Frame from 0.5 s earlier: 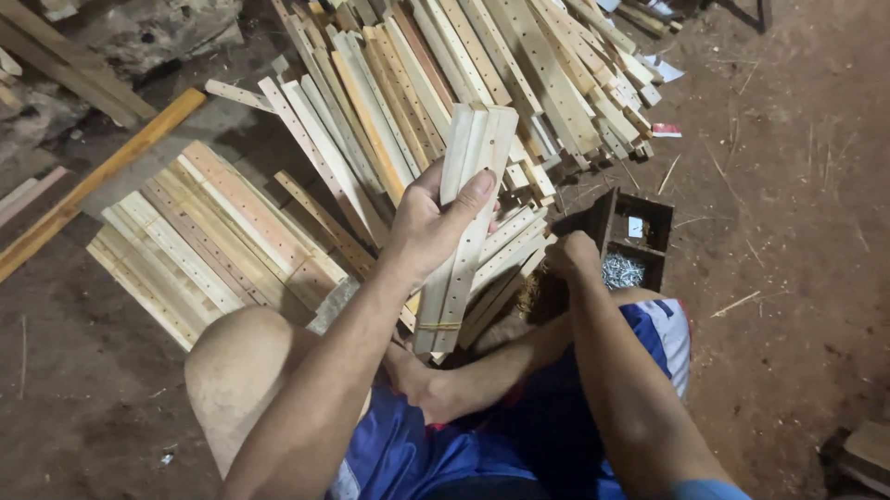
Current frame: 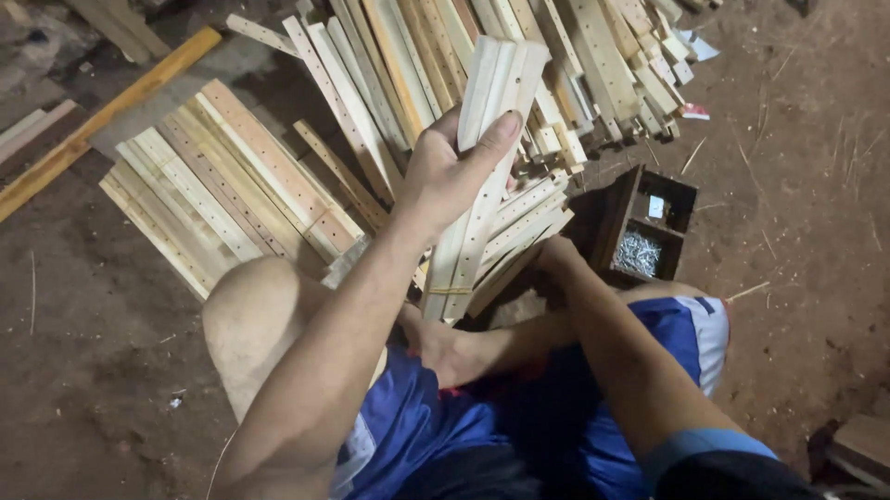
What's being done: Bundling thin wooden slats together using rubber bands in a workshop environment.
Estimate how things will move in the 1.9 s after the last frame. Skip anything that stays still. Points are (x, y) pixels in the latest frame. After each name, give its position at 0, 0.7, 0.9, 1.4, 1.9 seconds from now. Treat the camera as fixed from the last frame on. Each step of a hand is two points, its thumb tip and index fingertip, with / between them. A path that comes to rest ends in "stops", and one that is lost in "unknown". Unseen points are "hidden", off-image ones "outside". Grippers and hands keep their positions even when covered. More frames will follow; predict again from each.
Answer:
bundle of pale drilled wooden slats: (480, 181) (460, 189) (449, 196) (486, 224) (513, 237)
left hand: (510, 118)/(501, 143) (490, 131)/(478, 151) (484, 137)/(472, 156) (525, 155)/(514, 168) (570, 194)/(566, 207)
right hand: (530, 260)/(543, 256) (516, 252)/(532, 255) (525, 247)/(534, 249) (556, 167)/(547, 168) (618, 136)/(594, 149)

